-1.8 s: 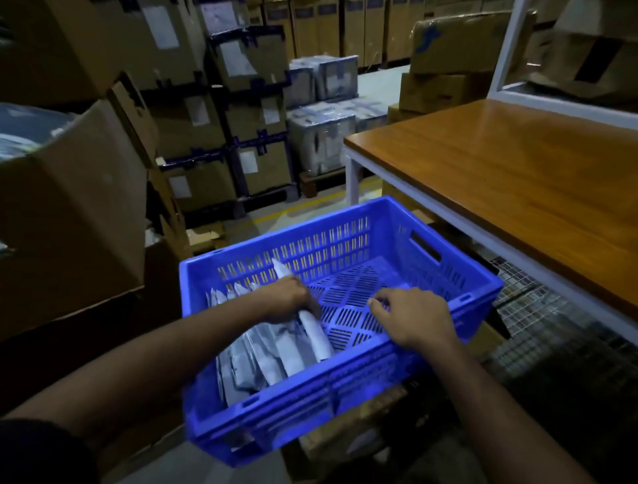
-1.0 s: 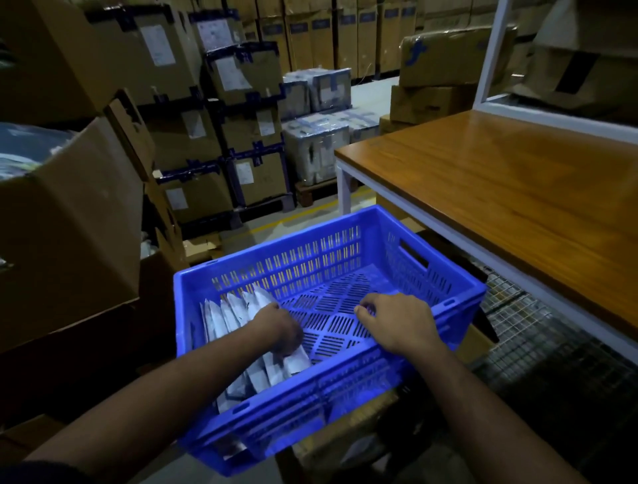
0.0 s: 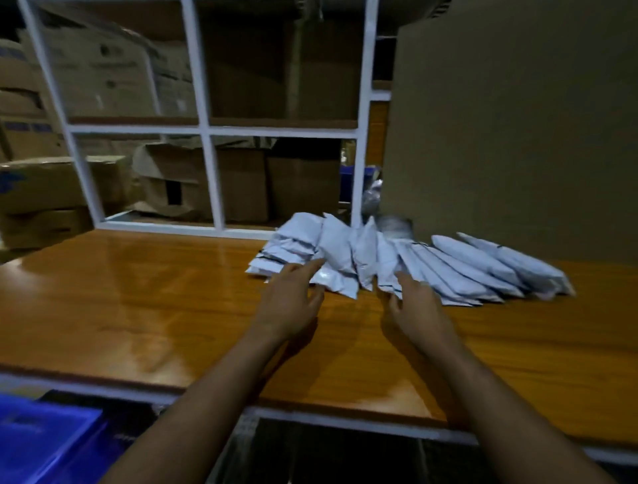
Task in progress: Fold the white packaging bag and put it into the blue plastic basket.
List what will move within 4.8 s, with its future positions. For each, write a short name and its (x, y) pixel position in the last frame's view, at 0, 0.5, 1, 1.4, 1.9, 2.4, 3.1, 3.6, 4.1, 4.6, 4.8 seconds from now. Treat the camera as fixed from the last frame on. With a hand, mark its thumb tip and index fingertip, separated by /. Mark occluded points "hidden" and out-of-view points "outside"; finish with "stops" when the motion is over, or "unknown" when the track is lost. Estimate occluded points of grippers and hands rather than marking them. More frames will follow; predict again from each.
white packaging bag: (366, 253) (366, 253) (351, 239) (348, 328) (352, 335) (354, 336) (358, 337) (351, 338) (358, 340) stops
left hand: (322, 285)/(322, 255) (328, 304)/(331, 280) (304, 273)/(288, 255) (288, 307)/(293, 298) (290, 317)/(299, 305) (296, 319)/(299, 304) (316, 316)/(320, 298) (322, 328)/(325, 306) (318, 326)/(320, 308) (338, 335)/(335, 307) (339, 334)/(335, 305)
right hand: (394, 296)/(397, 276) (356, 268)/(369, 261) (401, 276)/(391, 260) (426, 329)/(403, 333) (319, 309)/(322, 294) (315, 320)/(319, 299) (340, 327)/(342, 306) (372, 305)/(377, 292) (347, 317)/(350, 303) (389, 294)/(385, 284) (379, 312)/(378, 301)

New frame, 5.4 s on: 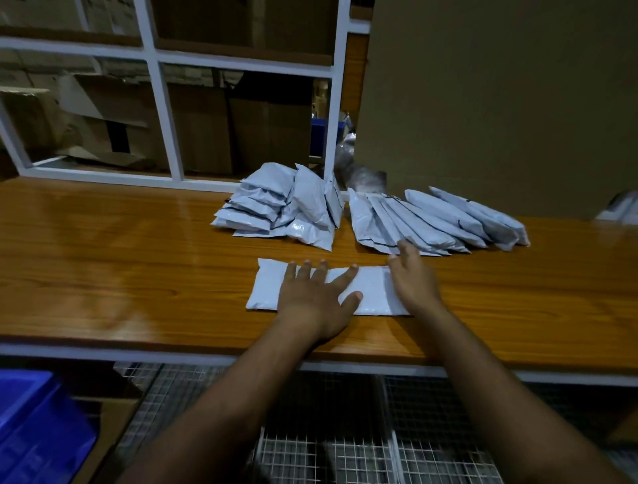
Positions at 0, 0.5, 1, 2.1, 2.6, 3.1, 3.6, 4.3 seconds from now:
white packaging bag: (334, 288) (333, 289) (333, 287) (333, 289) (331, 291) (333, 291) (324, 293) (312, 284)
left hand: (361, 290)/(355, 259) (373, 277)/(366, 257) (365, 269)/(349, 246) (304, 276)/(293, 249) (293, 272)/(285, 250) (281, 271)/(262, 276) (226, 294)/(254, 291) (260, 272)/(256, 255)
right hand: (393, 252)/(400, 238) (390, 265)/(413, 250) (397, 239)/(398, 240) (317, 257)/(318, 260) (319, 267)/(329, 248) (360, 279)/(390, 264) (372, 271)/(375, 286) (272, 262)/(274, 253)

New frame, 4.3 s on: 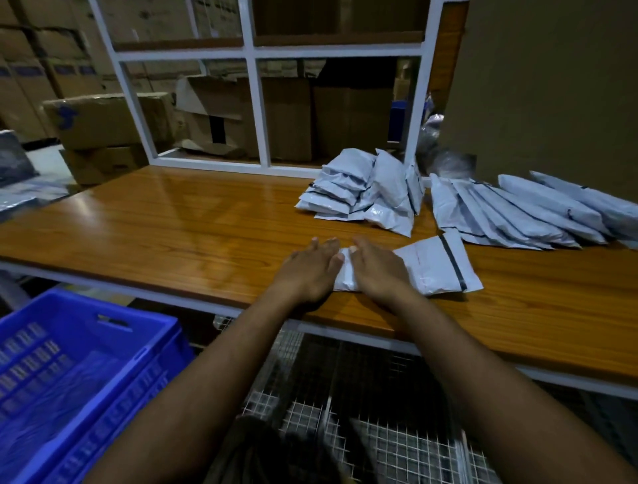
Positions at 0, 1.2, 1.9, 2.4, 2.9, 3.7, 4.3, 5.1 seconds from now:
white packaging bag: (391, 267) (400, 269) (396, 272) (398, 273) (396, 282) outside outside outside
left hand: (342, 252)/(337, 236) (360, 255)/(360, 239) (368, 261)/(359, 237) (361, 258)/(353, 241) (375, 279)/(366, 242) outside outside outside/(11, 474)
right hand: (353, 244)/(354, 235) (376, 257)/(385, 238) (392, 249)/(405, 231) (398, 255)/(397, 248) (412, 263)/(419, 264) (84, 369)/(91, 339) (52, 415)/(68, 419) (39, 412)/(45, 403)

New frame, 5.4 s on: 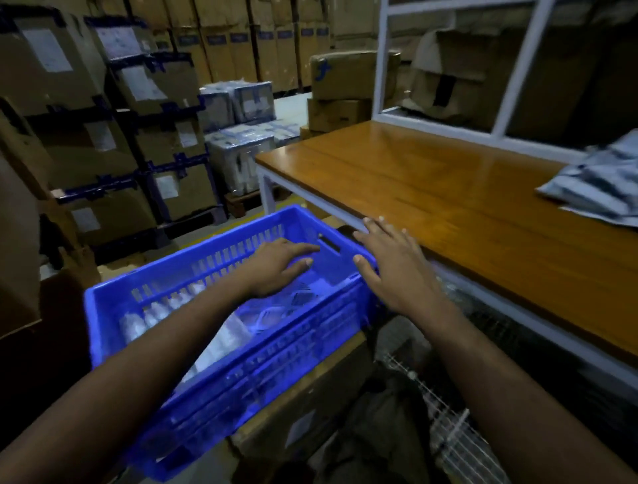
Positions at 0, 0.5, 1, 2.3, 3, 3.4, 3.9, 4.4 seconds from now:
left hand: (312, 259)/(317, 250) (625, 234)/(631, 197) outside outside outside outside outside/(623, 256) outside
right hand: (358, 254)/(357, 233) outside outside outside outside outside outside outside

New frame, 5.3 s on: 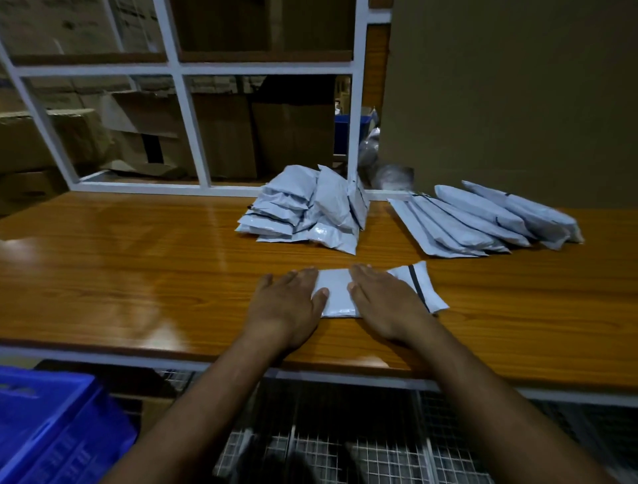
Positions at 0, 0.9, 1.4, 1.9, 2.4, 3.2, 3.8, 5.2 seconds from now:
white packaging bag: (363, 291) (364, 293) (364, 294) (362, 295) (369, 296) (372, 295) (368, 296) (370, 306)
left hand: (325, 285)/(315, 262) (345, 283)/(342, 262) (346, 284)/(343, 263) (346, 288)/(342, 264) (330, 285)/(329, 265) (318, 279)/(313, 263) (314, 269)/(303, 246) (326, 295)/(304, 280)
right hand: (351, 284)/(353, 264) (353, 281)/(353, 263) (356, 285)/(366, 262) (370, 288)/(378, 265) (348, 288)/(340, 275) (371, 285)/(365, 267) (387, 283)/(386, 260) (413, 299)/(436, 277)

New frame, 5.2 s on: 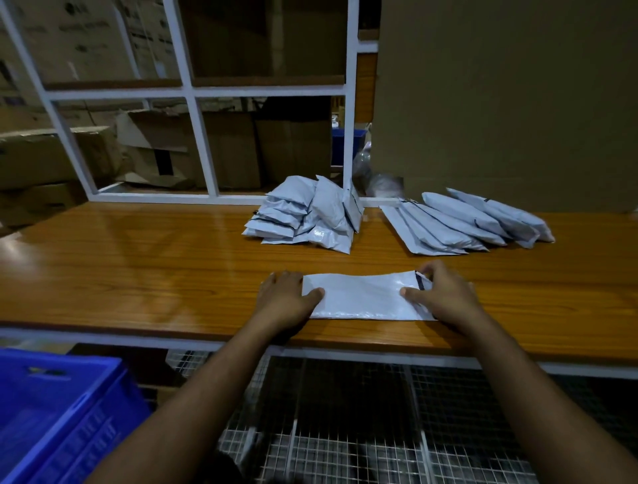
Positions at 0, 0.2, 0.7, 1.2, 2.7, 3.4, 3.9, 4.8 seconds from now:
white packaging bag: (361, 296) (368, 299) (353, 261) (347, 288) (344, 293) (348, 290) (352, 292) (354, 293)
left hand: (322, 286)/(303, 275) (322, 295)/(295, 263) (287, 260)/(295, 251) (295, 281)/(297, 265) (278, 287)/(279, 266) (296, 287)/(295, 264) (320, 275)/(317, 263) (320, 280)/(316, 262)
right hand: (398, 289)/(418, 271) (400, 285)/(413, 256) (407, 272)/(402, 264) (334, 272)/(331, 257) (308, 285)/(308, 264) (319, 284)/(323, 262) (319, 287)/(327, 263) (389, 280)/(392, 260)

